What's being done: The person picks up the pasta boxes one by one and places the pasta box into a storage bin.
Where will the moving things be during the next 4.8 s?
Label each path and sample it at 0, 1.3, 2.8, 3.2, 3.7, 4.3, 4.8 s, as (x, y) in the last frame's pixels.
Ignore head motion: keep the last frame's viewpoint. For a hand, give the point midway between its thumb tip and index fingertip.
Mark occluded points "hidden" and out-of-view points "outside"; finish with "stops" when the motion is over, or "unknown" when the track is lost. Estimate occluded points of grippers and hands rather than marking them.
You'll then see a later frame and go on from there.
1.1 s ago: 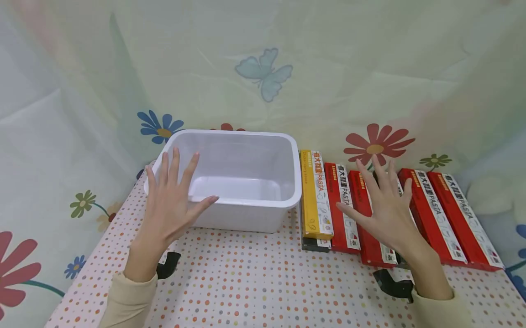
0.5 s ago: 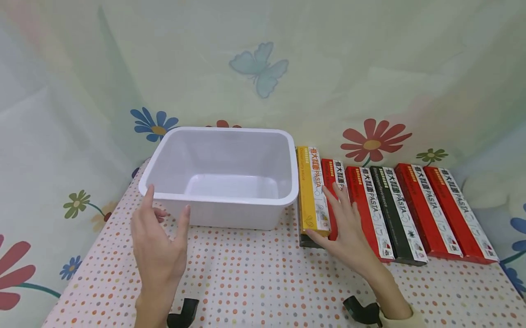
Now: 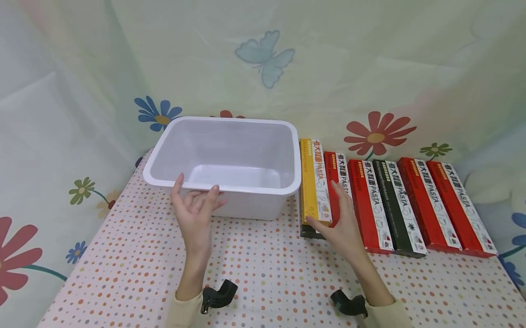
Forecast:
yellow pasta box: (316, 181) (313, 179) (295, 127) (246, 149) (231, 170) (225, 173) (227, 175)
right hand: (330, 200) (325, 203) (334, 157) (288, 158) (265, 168) (259, 172) (262, 177)

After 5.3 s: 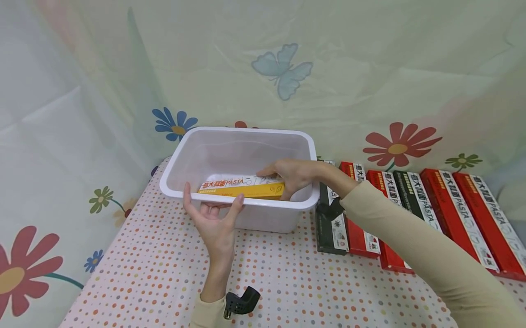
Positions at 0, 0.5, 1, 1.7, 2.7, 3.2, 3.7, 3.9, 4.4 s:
right hand: (279, 191) (280, 191) (285, 169) (364, 204) (347, 228) (339, 227) (341, 230) (342, 230) (337, 229)

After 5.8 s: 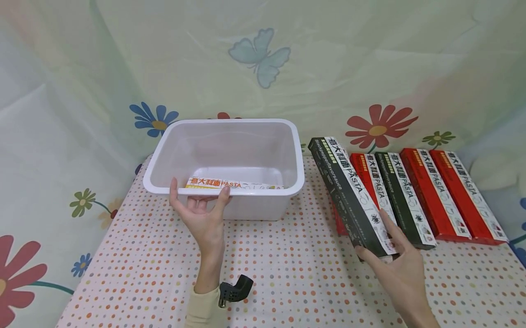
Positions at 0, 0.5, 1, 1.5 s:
black pasta box: (352, 197) (332, 157) (265, 156) (245, 163)
right hand: (380, 228) (375, 186) (305, 156) (272, 158)

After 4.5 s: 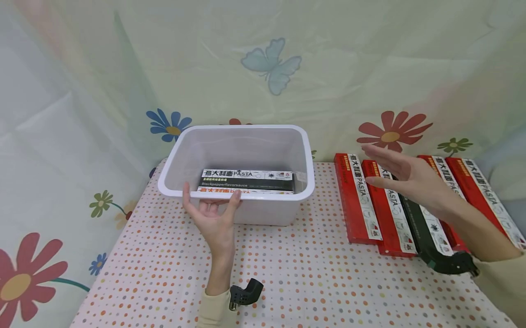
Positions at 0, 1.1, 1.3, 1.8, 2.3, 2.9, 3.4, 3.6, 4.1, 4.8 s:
red pasta box: (358, 198) (358, 198) (358, 198) (357, 198) (354, 197) (350, 199) (350, 198) (350, 198) (346, 200) (363, 172)
right hand: (380, 163) (382, 218) (383, 217) (380, 213) (370, 222) (370, 225) (366, 221) (368, 222) (372, 223) (397, 199)

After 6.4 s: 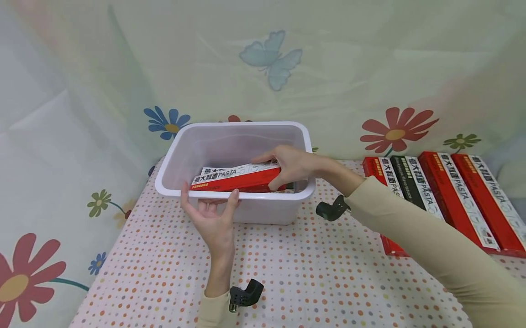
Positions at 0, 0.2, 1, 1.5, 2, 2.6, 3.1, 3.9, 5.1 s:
red pasta box: (238, 179) (238, 179) (238, 182) (239, 181) (243, 189) stops
red pasta box: (383, 177) (383, 177) (383, 177) (383, 177) (383, 177) (383, 177) (383, 177) (406, 213) (404, 212)
right hand: (272, 175) (273, 177) (275, 182) (276, 183) (279, 165) (418, 197) (428, 222) (419, 216) (406, 231)

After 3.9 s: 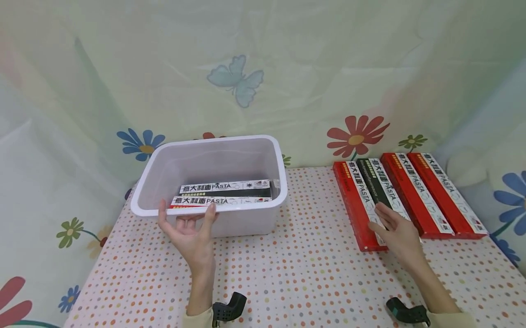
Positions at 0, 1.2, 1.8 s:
right hand: (384, 211) (375, 226) (382, 232)

